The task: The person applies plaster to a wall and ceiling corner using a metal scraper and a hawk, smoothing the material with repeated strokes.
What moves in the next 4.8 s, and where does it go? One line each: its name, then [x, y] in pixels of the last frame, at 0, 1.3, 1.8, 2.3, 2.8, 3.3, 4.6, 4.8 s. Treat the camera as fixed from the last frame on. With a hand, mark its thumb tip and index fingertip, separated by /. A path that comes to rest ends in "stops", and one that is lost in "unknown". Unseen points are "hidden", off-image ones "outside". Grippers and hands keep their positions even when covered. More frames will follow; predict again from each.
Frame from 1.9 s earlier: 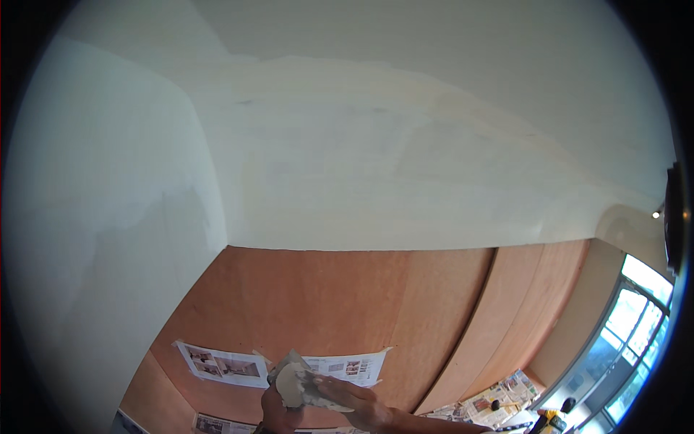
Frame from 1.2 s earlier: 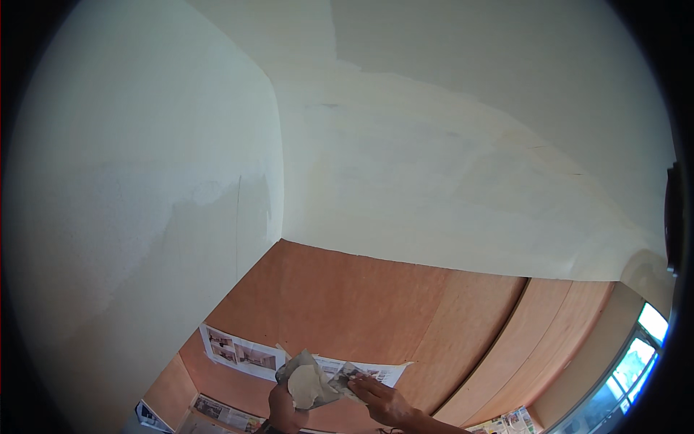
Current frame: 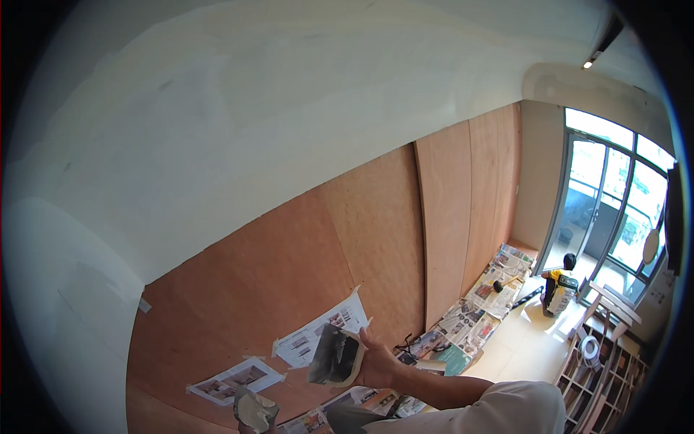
dark metal scraper with beige rim: [336, 356] [347, 342] [338, 337] [304, 288] [266, 298] [280, 370] [281, 388] [289, 365]
gray metal scraper used as plaster hawk: [255, 410] [268, 388] [264, 412] [256, 432] outside [251, 408] [229, 400] [227, 408]
left hand: [254, 418]/[247, 403] [253, 389]/[256, 376] [250, 415]/[250, 402] outside/[242, 424] outside/[240, 430] [227, 406]/[235, 395] [206, 392]/[216, 385] [206, 404]/[213, 394]
right hand: [365, 328]/[328, 340] [388, 328]/[335, 325] [377, 323]/[326, 318] [352, 293]/[290, 255] [314, 298]/[255, 269] [324, 393]/[288, 392] [319, 393]/[279, 388] [318, 340]/[272, 353]

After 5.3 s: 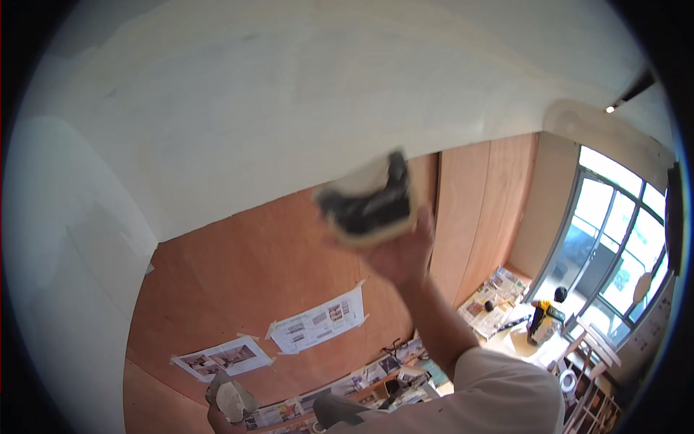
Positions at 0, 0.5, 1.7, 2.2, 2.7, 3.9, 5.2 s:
dark metal scraper with beige rim: [369, 200] [485, 85] [484, 56] [477, 66] [484, 55] [295, 26] [439, 158]
gray metal scraper used as plaster hawk: [231, 398] [228, 395] [228, 395] [226, 402] [227, 400] [207, 433] [234, 394]
left hand: [238, 408]/[220, 386] [207, 387]/[220, 379] [204, 388]/[218, 374] [212, 392]/[218, 380] [218, 395]/[216, 383] outside/[197, 430] [236, 402]/[225, 388]
right hand: [436, 202]/[366, 170] [512, 90]/[489, 73] [493, 54]/[489, 54] [497, 61]/[486, 59] [499, 53]/[490, 49] [250, 15]/[300, 2] [479, 163]/[445, 140]

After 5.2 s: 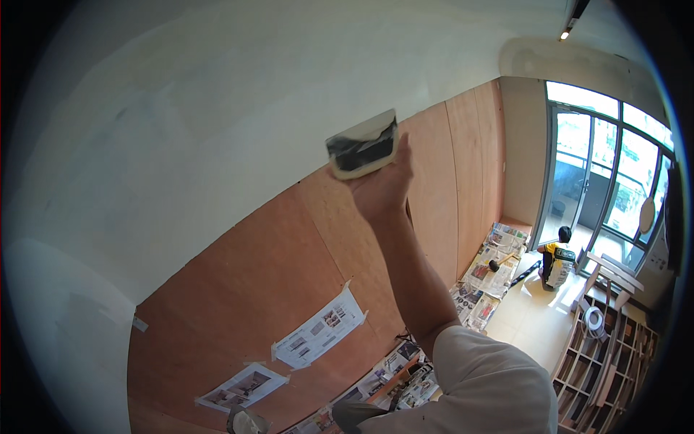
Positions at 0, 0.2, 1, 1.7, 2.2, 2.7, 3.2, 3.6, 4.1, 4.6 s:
dark metal scraper with beige rim: [363, 145] [394, 126] [321, 234] [275, 331] [261, 345] [262, 351] [266, 345] [264, 346] [274, 374] [263, 409]
gray metal scraper used as plaster hawk: [246, 422] [248, 415] [255, 423] [259, 429] [255, 431] [247, 417] [249, 417] [247, 413] [237, 410] [241, 414]
left hand: [249, 429]/[237, 417] [237, 420]/[238, 409] [249, 424]/[244, 410] outside/[243, 424] outside/[244, 426] [227, 420]/[231, 408] [228, 420]/[232, 407] [229, 417]/[232, 404] [213, 407]/[224, 400] [226, 407]/[233, 401]
right hand: [409, 136]/[367, 122] [436, 125]/[393, 109] [370, 219]/[322, 212] [301, 294]/[263, 317] [269, 335]/[255, 336] [286, 313]/[252, 334] [298, 308]/[256, 331] [288, 314]/[257, 331] [285, 382]/[267, 376] [285, 415]/[269, 423]

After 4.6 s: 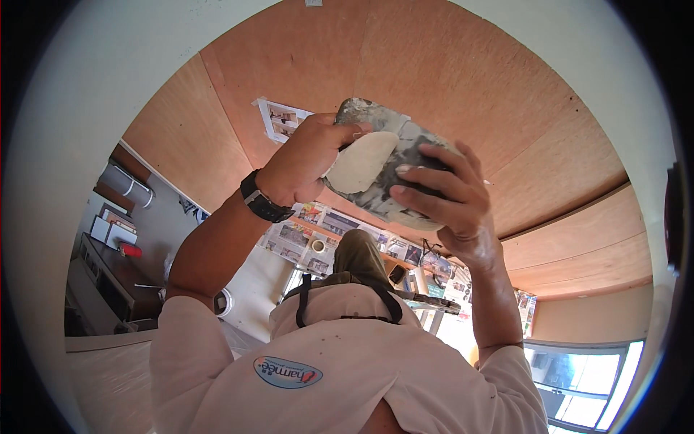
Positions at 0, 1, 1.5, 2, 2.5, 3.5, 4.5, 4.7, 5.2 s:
dark metal scraper with beige rim: [412, 177] [557, 82] [526, 128] [502, 153] [496, 159] hidden hidden hidden hidden
gray metal scraper used as plaster hawk: [367, 150] [305, 157] [314, 174] [347, 168] [365, 169] [316, 171] [299, 183] stops
left hand: [367, 127]/[376, 130] [294, 140]/[309, 135] [309, 172]/[319, 159] [340, 170]/[351, 159] [354, 149]/[371, 148] [318, 185]/[319, 162] [305, 199]/[300, 172] [311, 202]/[302, 171] [313, 202]/[303, 172]
right hand: [417, 208]/[400, 196] [594, 112]/[563, 71] [574, 158]/[544, 106] [544, 168]/[520, 126] [542, 179]/[486, 134] unknown

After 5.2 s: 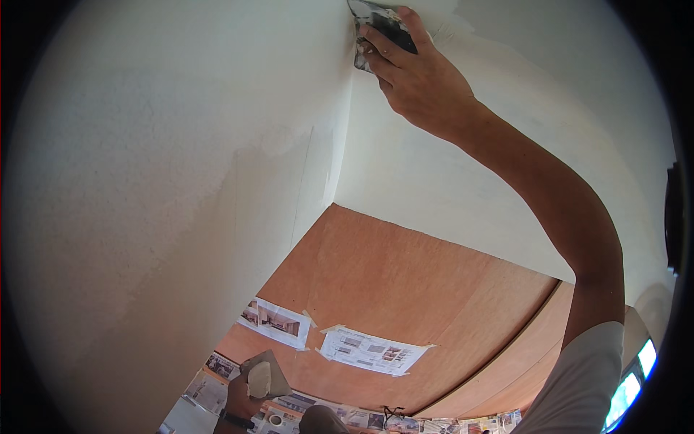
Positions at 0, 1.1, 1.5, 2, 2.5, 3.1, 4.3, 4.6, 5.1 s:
dark metal scraper with beige rim: [383, 35] [480, 74] [525, 108] [417, 315] [340, 366] [371, 348] [366, 49] [372, 48] [454, 68]
gray metal scraper used as plaster hawk: [264, 376] [268, 375] [265, 377] [290, 348] [312, 329] [264, 327] [257, 377] [261, 376] [255, 378]
left hand: [274, 393]/[264, 370] [277, 389]/[270, 366] [276, 394]/[268, 371] [272, 334]/[283, 331] [311, 323]/[318, 325] [248, 322]/[256, 313] [259, 383]/[252, 371] [259, 382]/[253, 370] [244, 378]/[248, 368]
right hand: [404, 88]/[395, 70] [476, 113]/[470, 95] [514, 138]/[509, 121] [431, 349]/[413, 323] [354, 397]/[335, 376] [413, 331]/[373, 325] [386, 98]/[376, 81] [392, 95]/[382, 76] [453, 113]/[443, 94]

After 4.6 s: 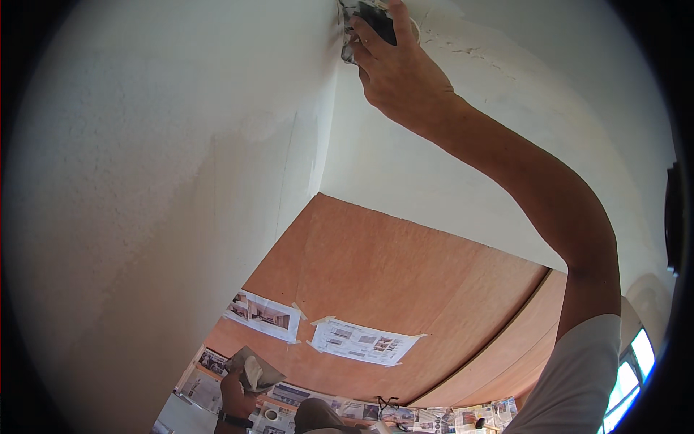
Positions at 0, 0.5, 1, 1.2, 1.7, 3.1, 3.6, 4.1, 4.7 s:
dark metal scraper with beige rim: [374, 26] [454, 51] [540, 105] [555, 133] [390, 352] [375, 17] [374, 20] [397, 27] [474, 53]
gray metal scraper used as plaster hawk: [255, 371] [249, 374] [255, 373] [257, 372] [307, 344] [282, 368] [267, 379] [269, 378] [406, 182]
left hand: [253, 378]/[246, 366] [237, 375]/[240, 364] [240, 370]/[246, 361] [243, 366]/[249, 357] [289, 325]/[298, 323] [269, 358]/[279, 352] [265, 382]/[268, 372] [263, 375]/[267, 365] [383, 169]/[399, 164]
right hand: [393, 73]/[383, 54] [451, 94]/[442, 76] [529, 139]/[523, 119] [538, 166]/[534, 148] [412, 386]/[390, 367] [388, 71]/[377, 60] [387, 70]/[371, 45] [413, 78]/[398, 54] [471, 96]/[462, 77]

